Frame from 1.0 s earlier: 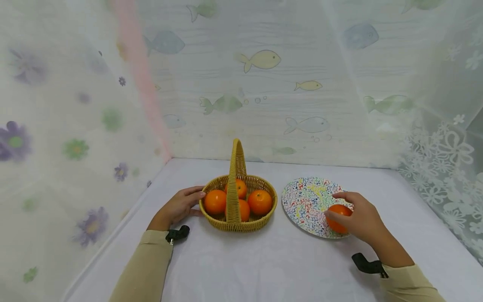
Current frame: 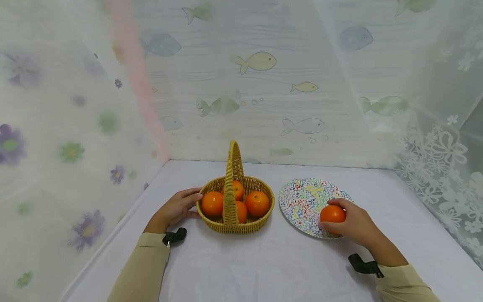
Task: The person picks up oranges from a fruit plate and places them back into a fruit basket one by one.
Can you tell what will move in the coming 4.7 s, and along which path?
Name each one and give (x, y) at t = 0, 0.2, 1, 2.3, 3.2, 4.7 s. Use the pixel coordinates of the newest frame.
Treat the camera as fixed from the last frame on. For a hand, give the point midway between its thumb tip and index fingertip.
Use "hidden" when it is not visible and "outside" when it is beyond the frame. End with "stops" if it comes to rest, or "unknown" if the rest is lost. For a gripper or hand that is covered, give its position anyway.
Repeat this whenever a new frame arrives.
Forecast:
orange: (333, 217) (333, 217) (322, 207) (294, 188) (276, 188) (256, 203)
right hand: (321, 213) (320, 213) (312, 204) (287, 188) (270, 188) (254, 204)

